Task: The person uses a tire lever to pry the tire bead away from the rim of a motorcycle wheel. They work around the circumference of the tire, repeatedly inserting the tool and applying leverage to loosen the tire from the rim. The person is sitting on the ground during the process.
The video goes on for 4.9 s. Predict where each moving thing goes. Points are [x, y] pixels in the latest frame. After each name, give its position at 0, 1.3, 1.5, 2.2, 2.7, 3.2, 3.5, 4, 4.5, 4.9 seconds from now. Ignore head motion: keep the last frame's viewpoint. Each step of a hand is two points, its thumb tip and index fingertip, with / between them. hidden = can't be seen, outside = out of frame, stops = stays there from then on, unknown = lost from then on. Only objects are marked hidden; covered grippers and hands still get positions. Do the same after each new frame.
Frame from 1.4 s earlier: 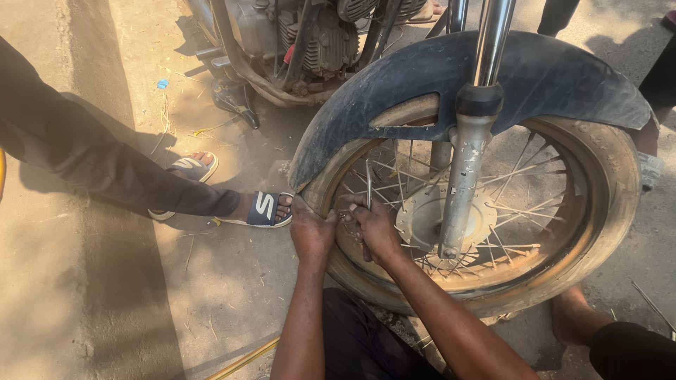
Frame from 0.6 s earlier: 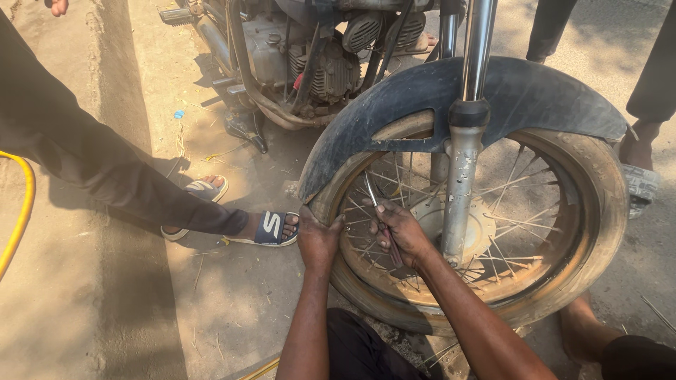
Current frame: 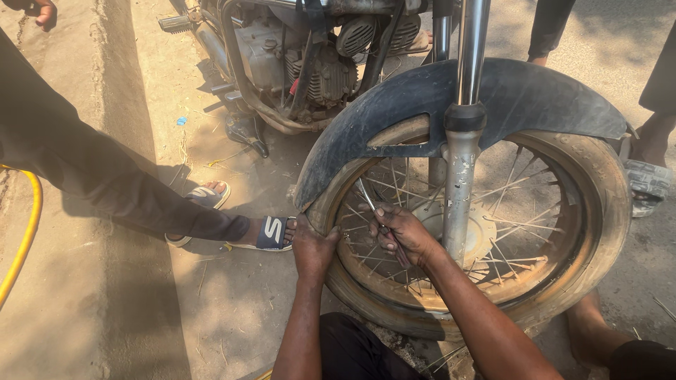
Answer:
metal tire lever with dark red handle: [380, 220] [328, 197] [334, 209] [321, 175] [333, 173] [364, 239] [353, 255] [315, 266] [309, 262] [399, 255]
spoked motorcycle front wheel with tire: [463, 228] [461, 237] [462, 236] [450, 207] [462, 203] [450, 204] [445, 206] [444, 208] [450, 205] [460, 214]
left hand: [339, 230]/[312, 218] [340, 230]/[318, 210] [325, 222]/[313, 204] [316, 189]/[300, 172] [317, 190]/[317, 181] [322, 186]/[319, 177] [319, 189]/[314, 180] [320, 197]/[315, 186] [317, 200]/[310, 190] [333, 200]/[302, 186]
right hand: [378, 207]/[362, 208] [332, 181]/[319, 188] [325, 199]/[317, 206] [328, 157]/[319, 170] [310, 188]/[303, 192] [367, 257]/[366, 254] [358, 260]/[357, 267] [302, 275]/[302, 274] [290, 278]/[297, 273] [399, 279]/[407, 283]

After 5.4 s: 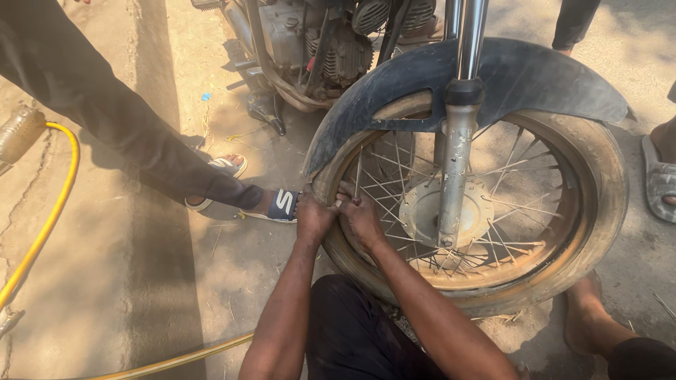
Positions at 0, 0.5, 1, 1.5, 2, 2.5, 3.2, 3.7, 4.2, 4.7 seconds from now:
metal tire lever with dark red handle: [357, 190] [356, 185] [397, 200] [393, 193] [396, 192] [390, 178] [324, 168] [323, 167] [318, 176] [323, 174]
spoked motorcycle front wheel with tire: [461, 205] [467, 202] [471, 218] [467, 219] [475, 224] [473, 219] [446, 218] [443, 218] [437, 215] [434, 202]
left hand: [339, 205]/[311, 187] [340, 199]/[311, 188] [337, 188]/[329, 173] [337, 187]/[319, 177] [338, 188]/[325, 181] [331, 185]/[313, 179] [304, 183]/[306, 180] [304, 191]/[308, 181] [348, 150]/[319, 100] [337, 143]/[310, 95]
right hand: [342, 204]/[341, 185] [344, 204]/[337, 189] [399, 206]/[391, 201] [400, 202]/[390, 192] [400, 203]/[394, 189] [391, 182]/[385, 177] [304, 166]/[298, 169] [299, 168]/[299, 170] [289, 186]/[285, 183] [299, 191]/[296, 195]

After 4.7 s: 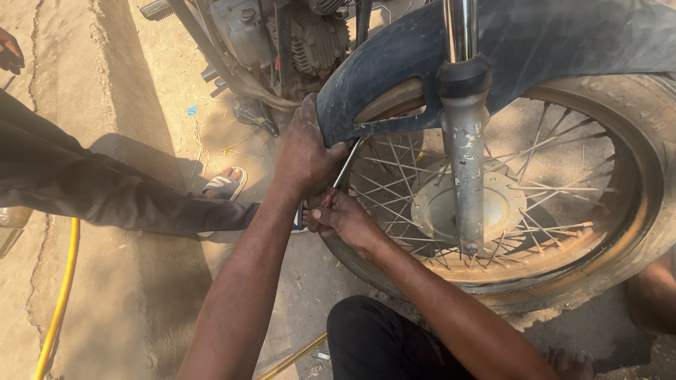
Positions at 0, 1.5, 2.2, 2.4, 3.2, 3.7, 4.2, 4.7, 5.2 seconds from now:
metal tire lever with dark red handle: [338, 182] [370, 234] [305, 230] [308, 238] [308, 236] [321, 232] [408, 250] [405, 262] [369, 263]
spoked motorcycle front wheel with tire: [486, 196] [476, 196] [461, 178] [464, 179] [477, 192] [497, 188] [505, 193] [508, 195] [519, 186]
left hand: [349, 141]/[307, 91] [351, 133]/[314, 89] [344, 132]/[309, 93] [343, 131]/[304, 86] [319, 187]/[317, 178] [334, 181]/[331, 178] [342, 183]/[340, 170] [343, 183]/[341, 168] [351, 173]/[349, 161]
right hand: [311, 208]/[312, 211] [376, 242]/[378, 253] [260, 255]/[262, 256] [291, 252]/[298, 246] [285, 258]/[284, 261] [303, 255]/[303, 263] [414, 269]/[420, 266] [414, 271]/[423, 268] [351, 272]/[355, 270]

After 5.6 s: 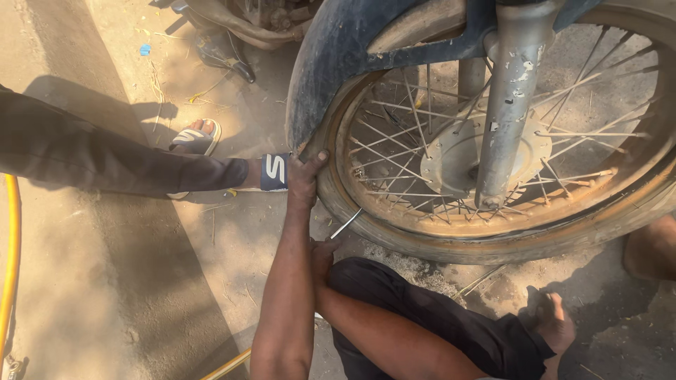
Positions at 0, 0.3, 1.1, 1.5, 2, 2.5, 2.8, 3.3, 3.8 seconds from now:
metal tire lever with dark red handle: [338, 232] [332, 224] [331, 212] [353, 230] [396, 225] [364, 244] [349, 234] [348, 243] [331, 205]
spoked motorcycle front wheel with tire: [501, 146] [502, 136] [522, 140] [502, 144] [508, 156] [507, 151] [499, 146] [492, 146] [491, 145]
left hand: [326, 154]/[322, 137] [318, 170]/[322, 151] [339, 152]/[338, 143] [335, 150]/[334, 135] [335, 143]/[326, 135] [342, 147]/[331, 139] [332, 151]/[321, 144] [314, 190]/[327, 182] [323, 172]/[326, 158]
right hand: [306, 244]/[306, 246] [305, 237]/[305, 243] [303, 233]/[306, 227] [366, 258]/[367, 247] [399, 230]/[397, 234] [349, 252]/[352, 246] [325, 245]/[325, 246] [329, 259]/[332, 250] [317, 220]/[323, 218]

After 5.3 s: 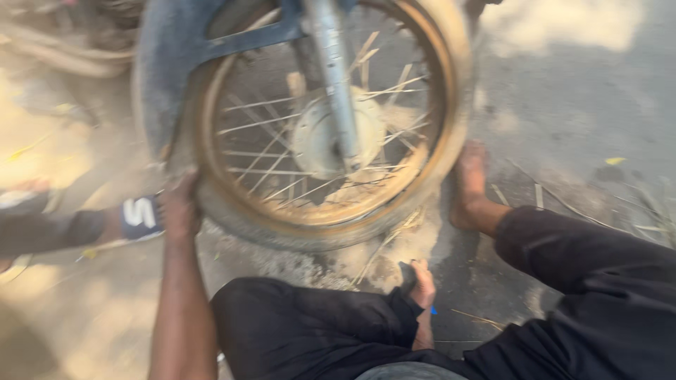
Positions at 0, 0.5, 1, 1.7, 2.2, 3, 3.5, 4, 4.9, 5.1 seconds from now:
metal tire lever with dark red handle: hidden [354, 191] [281, 195] [254, 221] [232, 244] [358, 56] [406, 69] [278, 178] [263, 161] [285, 144]
spoked motorcycle front wheel with tire: [333, 121] [340, 118] [356, 108] [348, 104] [361, 113] [328, 110] [358, 107] [378, 88] [372, 89] [371, 89]
left hand: [194, 168]/[193, 165] [200, 167]/[180, 158] [204, 170]/[191, 146] [196, 159]/[172, 147] [213, 167]/[207, 163] [223, 204]/[231, 198] [223, 129]/[216, 155] [226, 111]/[191, 109] [218, 124]/[196, 120] [222, 138]/[216, 129]
right hand: [453, 153]/[435, 161] [361, 202]/[362, 186] [287, 202]/[282, 196] [257, 238]/[249, 232] [216, 271]/[220, 267] [326, 86]/[357, 57] [373, 93]/[396, 91] [286, 200]/[276, 196] [273, 186]/[261, 183] [277, 173]/[260, 165]

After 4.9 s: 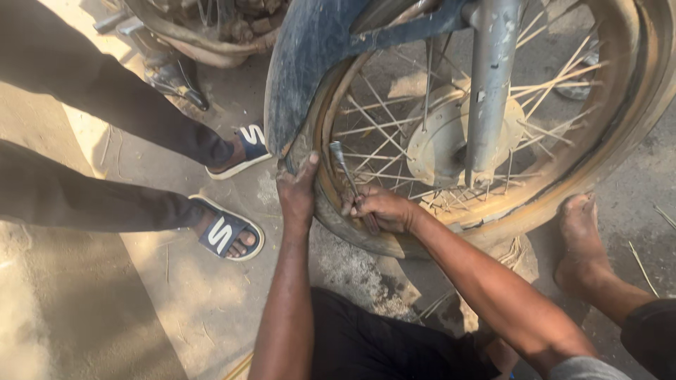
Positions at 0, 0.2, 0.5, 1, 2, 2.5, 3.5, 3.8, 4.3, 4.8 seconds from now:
metal tire lever with dark red handle: [351, 185] [374, 173] [381, 185] [371, 206] [299, 249] [479, 150] [366, 200] [355, 199] [357, 193] [306, 220]
spoked motorcycle front wheel with tire: [473, 127] [472, 126] [472, 125] [468, 117] [477, 135] [430, 172] [460, 124] [461, 129] [458, 127] [462, 135]
left hand: [316, 153]/[299, 145] [318, 165]/[314, 154] [309, 168]/[304, 138] [305, 165]/[300, 138] [308, 170]/[303, 143] [329, 254]/[329, 239] [296, 149]/[294, 139] [289, 164]/[291, 158] [283, 173]/[284, 159] [276, 183]/[289, 172]
right hand: [357, 209]/[346, 205] [362, 200]/[347, 190] [373, 206]/[372, 194] [376, 215]/[364, 208] [295, 271]/[296, 269] [465, 166]/[479, 148] [365, 210]/[368, 198] [366, 207]/[353, 193] [367, 195]/[370, 209] [300, 227]/[289, 227]

